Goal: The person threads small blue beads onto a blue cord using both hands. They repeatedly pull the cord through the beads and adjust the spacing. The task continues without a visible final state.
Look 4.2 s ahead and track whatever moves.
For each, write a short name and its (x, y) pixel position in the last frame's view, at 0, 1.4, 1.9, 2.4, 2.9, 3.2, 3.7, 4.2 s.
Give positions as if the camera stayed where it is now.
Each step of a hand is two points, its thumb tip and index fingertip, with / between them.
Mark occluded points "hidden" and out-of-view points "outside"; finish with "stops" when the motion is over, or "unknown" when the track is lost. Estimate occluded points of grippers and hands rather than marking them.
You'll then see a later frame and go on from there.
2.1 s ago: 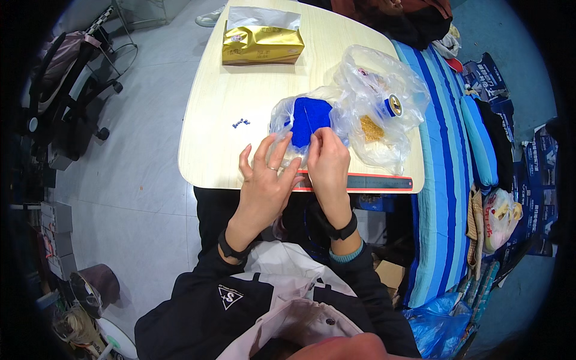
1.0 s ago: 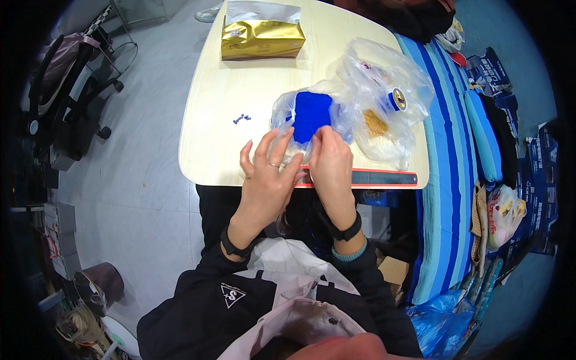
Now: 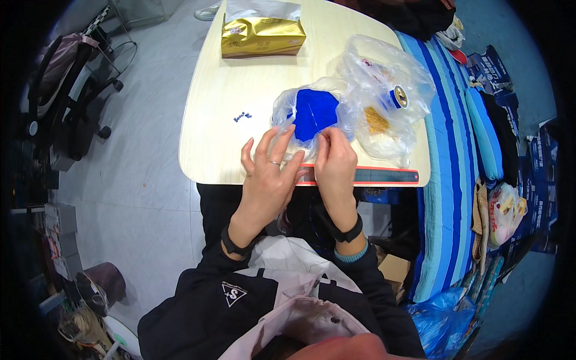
beading needle with blue beaded cord: (314, 119) (314, 118) (316, 169) (305, 177) (304, 173) stops
left hand: (299, 173)/(300, 155) (296, 170)/(299, 154) (294, 174)/(303, 161) (283, 177)/(288, 172) (281, 175)/(287, 167) (282, 174)/(287, 166) (285, 175)/(287, 166) (288, 175)/(290, 167)
right hand: (323, 136)/(325, 136) (323, 129)/(324, 129) (331, 175)/(332, 174) (326, 180)/(328, 176) (323, 174)/(323, 170) stops

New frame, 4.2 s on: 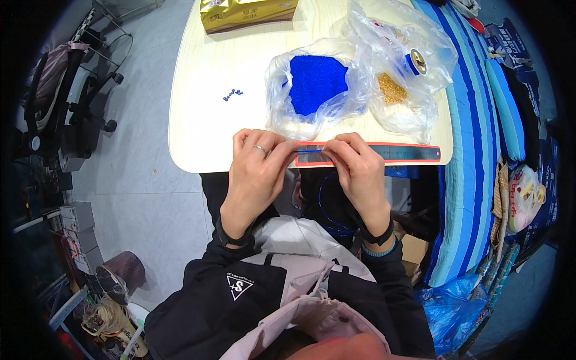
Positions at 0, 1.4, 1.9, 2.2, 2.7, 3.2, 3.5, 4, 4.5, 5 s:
beading needle with blue beaded cord: (309, 151) (339, 158) (288, 166) (323, 168) (387, 101) (394, 98) (390, 102) (391, 102) (394, 105) (394, 111)
left hand: (291, 156)/(291, 147) (308, 154)/(320, 151) (271, 156)/(278, 147) (300, 167)/(312, 158) (316, 159)/(323, 141) (311, 157)/(319, 141) stops

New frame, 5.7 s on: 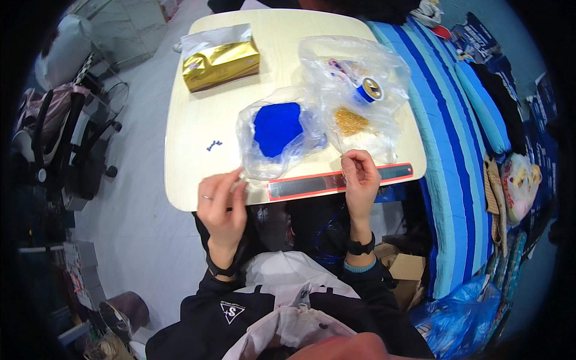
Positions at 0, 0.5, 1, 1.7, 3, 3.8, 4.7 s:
beading needle with blue beaded cord: (341, 148) (336, 163) (336, 168) stops
small cluster of loose blue beads: (213, 145) (213, 145) (213, 147) (213, 145) (219, 172) stops
left hand: (240, 183)/(237, 172) (226, 173)/(202, 144) (229, 176)/(205, 150) (237, 181)/(211, 149) (231, 178)/(206, 141) (237, 182)/(214, 144) (219, 178)/(217, 172)

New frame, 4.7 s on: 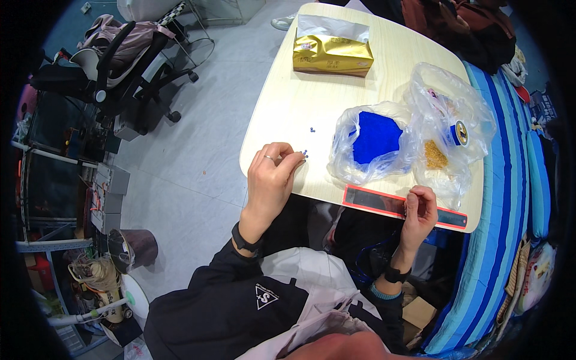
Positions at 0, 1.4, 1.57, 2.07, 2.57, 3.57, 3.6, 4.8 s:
beading needle with blue beaded cord: (406, 194) (342, 208) (342, 208) (343, 208) (343, 206) (344, 204) (344, 204) (430, 170)
small blue faceted bead: (303, 157) (335, 184) (336, 185) (336, 185) (335, 185) (339, 195) (342, 197) hidden
left hand: (299, 163)/(300, 157) (330, 179)/(336, 191) (332, 182)/(334, 192) (333, 181)/(333, 193) (332, 181)/(332, 192) (336, 189)/(339, 188) (338, 191)/(341, 190) (325, 172)/(325, 178)
right hand: (409, 194)/(411, 193) (350, 218)/(352, 213) stops

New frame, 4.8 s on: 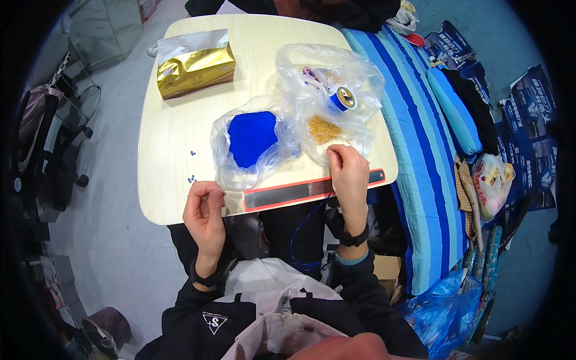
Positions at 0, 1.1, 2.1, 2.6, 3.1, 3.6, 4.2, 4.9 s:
beading needle with blue beaded cord: (325, 144) (321, 145) (329, 143) (326, 139) (327, 140) (327, 141) (328, 140) (289, 193)
right hand: (335, 150)/(334, 148) (329, 152)/(329, 150) (336, 154)/(337, 151) (331, 151)/(332, 147) (334, 153)/(334, 150) (334, 152)/(335, 149) (334, 152)/(334, 149) (302, 195)/(293, 189)

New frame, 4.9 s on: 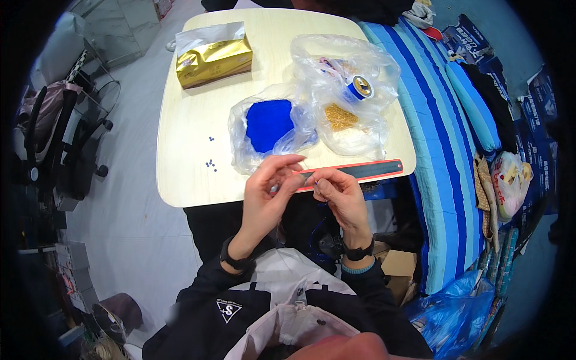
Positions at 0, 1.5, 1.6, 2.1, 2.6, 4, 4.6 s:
beading needle with blue beaded cord: (304, 178) (272, 134) (270, 132) (281, 139) (284, 148) (277, 137) (274, 142)
left hand: (297, 178)/(298, 163) (236, 175)/(229, 167) stops
right hand: (318, 181)/(309, 175) (281, 141)/(284, 140) (280, 138)/(282, 137) (289, 146)/(291, 146) (293, 154)/(294, 153) (286, 145)/(287, 144) (286, 151)/(288, 150)

